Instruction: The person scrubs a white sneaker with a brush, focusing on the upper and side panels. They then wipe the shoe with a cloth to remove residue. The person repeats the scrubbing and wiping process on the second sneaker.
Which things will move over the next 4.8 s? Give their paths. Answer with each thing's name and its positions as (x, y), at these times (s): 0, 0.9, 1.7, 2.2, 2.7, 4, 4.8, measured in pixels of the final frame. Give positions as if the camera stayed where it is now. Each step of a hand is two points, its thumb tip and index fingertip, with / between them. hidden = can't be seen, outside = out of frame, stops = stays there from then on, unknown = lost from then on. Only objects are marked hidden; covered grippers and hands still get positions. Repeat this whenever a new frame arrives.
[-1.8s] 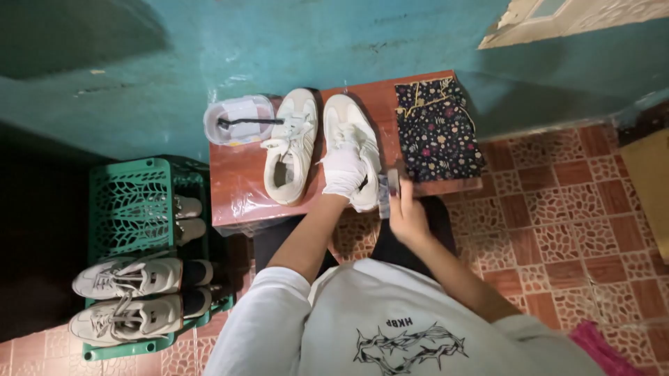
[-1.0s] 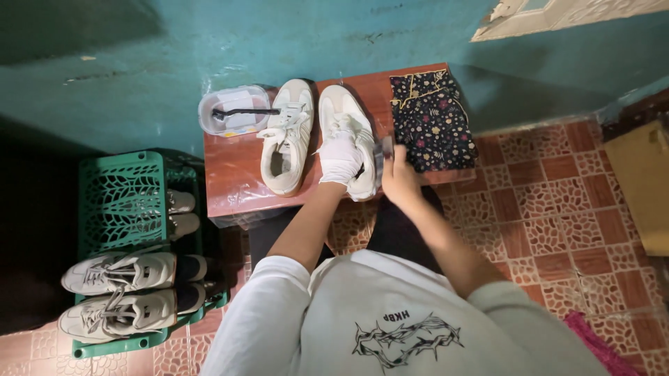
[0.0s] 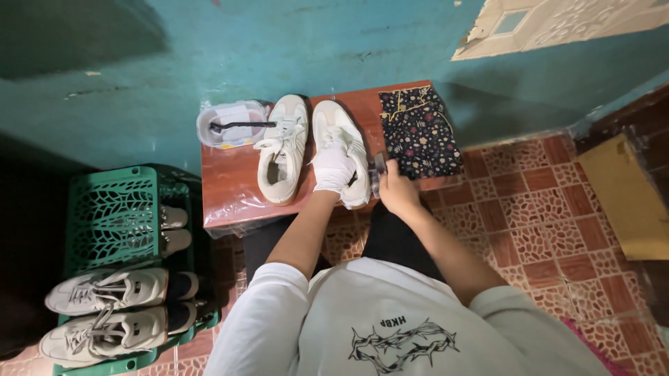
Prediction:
white sneaker with gum sole: (342, 148) (341, 148) (340, 150) (341, 151) (373, 149) (422, 123) (422, 123)
white sneaker with gum sole: (283, 149) (283, 149) (283, 149) (283, 149) (283, 149) (282, 144) (329, 156)
shoe scrubbing brush: (379, 170) (374, 169) (378, 133) (437, 130) (448, 139) (486, 206) (450, 188)
left hand: (349, 150)/(343, 157) (349, 149)/(343, 155) (348, 151)/(341, 158) (350, 151)/(342, 158) (371, 137)/(368, 139) (290, 156)/(280, 111) (314, 164)/(313, 156)
right hand: (384, 173)/(386, 168) (380, 172)/(383, 167) (381, 137)/(385, 135) (433, 143)/(440, 130) (448, 146)/(452, 141) (497, 203)/(496, 200) (459, 187)/(451, 178)

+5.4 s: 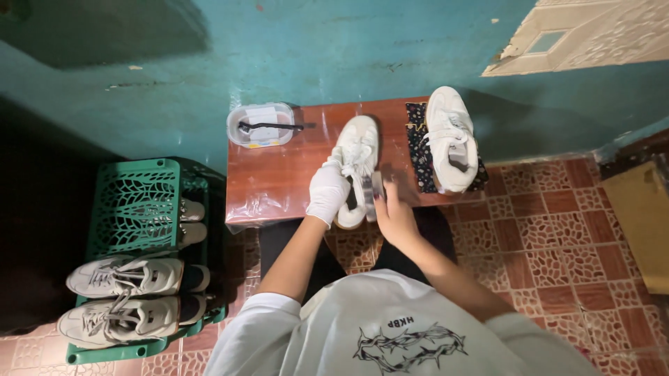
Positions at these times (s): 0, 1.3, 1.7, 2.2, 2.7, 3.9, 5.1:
white sneaker with gum sole: (354, 169) (357, 165) (355, 165) (354, 165) (346, 161) stops
shoe scrubbing brush: (373, 194) (380, 179) (378, 196) (379, 162) (361, 137) (357, 149) (363, 132)
left hand: (342, 172)/(341, 167) (354, 162)/(356, 161) (352, 161)/(349, 151) (343, 154)/(345, 153) (340, 158)/(335, 158) stops
right hand: (375, 197)/(381, 182) (376, 184)/(384, 167) (378, 202)/(384, 191) (376, 169)/(385, 154) (362, 147)/(370, 128) (359, 159)/(365, 140) (361, 143)/(367, 128)

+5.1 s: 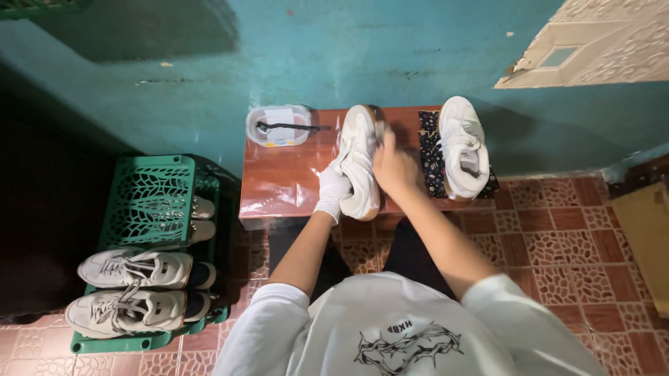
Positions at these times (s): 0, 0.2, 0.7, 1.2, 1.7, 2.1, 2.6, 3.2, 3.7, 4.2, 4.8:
shoe scrubbing brush: (378, 136) (378, 127) (380, 162) (379, 169) (361, 104) (375, 173) (367, 112) (363, 104) (376, 196) (365, 144) (374, 165)
left hand: (354, 165)/(350, 160) (353, 164)/(348, 160) (356, 168)/(351, 163) (350, 161)/(350, 157) (358, 175)/(355, 167) (357, 174)/(353, 166) (349, 170)/(346, 162) (356, 177)/(353, 167) (358, 174)/(356, 165) (344, 169)/(355, 162) (339, 170)/(349, 166)
right hand: (376, 147)/(382, 132) (379, 139)/(385, 120) (377, 172)/(383, 154) (380, 179)/(382, 151) (360, 108)/(365, 94) (373, 191)/(377, 164) (368, 124)/(372, 100) (365, 112)/(365, 95) (373, 214)/(374, 188) (369, 152)/(371, 130) (374, 174)/(374, 150)

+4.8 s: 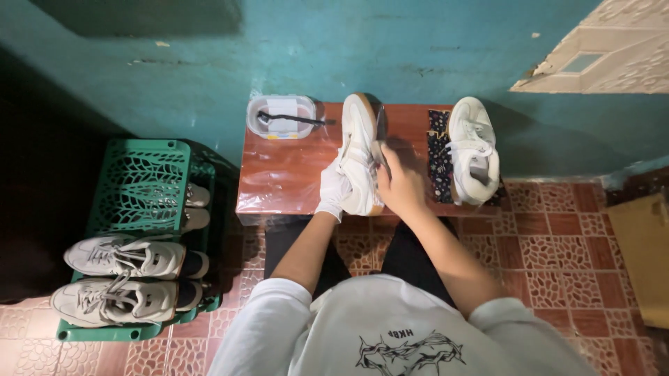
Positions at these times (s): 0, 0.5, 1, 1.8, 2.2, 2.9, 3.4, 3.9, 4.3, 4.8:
shoe scrubbing brush: (378, 157) (362, 138) (344, 169) (379, 190) (382, 197) (381, 205) (376, 191) (356, 160) (378, 182) (386, 199)
left hand: (341, 160)/(351, 156) (335, 160)/(347, 155) (355, 165)/(351, 155) (349, 164)/(349, 159) (352, 167)/(349, 160) (356, 165)/(354, 160) (350, 161)/(354, 158) (357, 166)/(354, 161) (348, 162)/(354, 160) (359, 167)/(354, 162)
right hand: (378, 167)/(380, 142) (368, 152)/(364, 130) (354, 182)/(339, 162) (388, 202)/(380, 183) (387, 214)/(383, 194) (388, 224)/(379, 206) (383, 209)/(375, 192) (364, 174)/(353, 156) (385, 198)/(378, 180) (391, 216)/(384, 196)

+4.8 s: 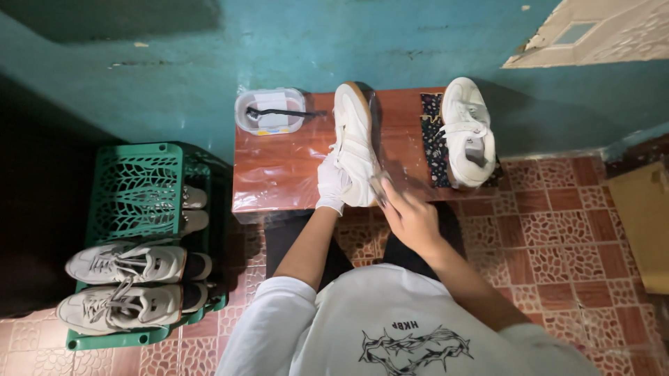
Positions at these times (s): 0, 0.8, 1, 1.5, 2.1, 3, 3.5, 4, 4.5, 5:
shoe scrubbing brush: (380, 187) (372, 181) (340, 162) (354, 174) (371, 185) (359, 194) (366, 165) (380, 195) (385, 201) (408, 195)
right hand: (387, 203)/(379, 184) (376, 196)/(371, 176) (345, 175)/(336, 162) (361, 188)/(352, 171) (377, 200)/(372, 184) (364, 204)/(359, 197) (370, 179)/(364, 160) (389, 208)/(382, 197) (393, 211)/(389, 197) (408, 209)/(414, 187)

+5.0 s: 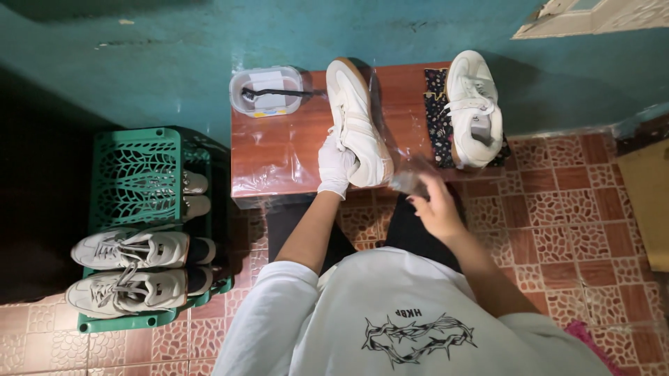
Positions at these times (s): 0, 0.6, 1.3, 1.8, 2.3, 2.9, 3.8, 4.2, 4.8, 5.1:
shoe scrubbing brush: (411, 180) (404, 177) (393, 184) (394, 195) (395, 200) (396, 194) (395, 191) (397, 164) (379, 134) (393, 182)
left hand: (350, 133)/(345, 127) (353, 133)/(346, 125) (354, 134)/(348, 126) (351, 136)/(344, 126) (355, 141)/(350, 135) stops
right hand: (410, 195)/(417, 172) (392, 191)/(410, 179) (382, 192)/(401, 193) (383, 205)/(401, 202) (386, 209)/(398, 204) (386, 201)/(404, 193) (386, 202)/(405, 195) (389, 179)/(408, 154) (383, 146)/(386, 121) (396, 188)/(401, 165)

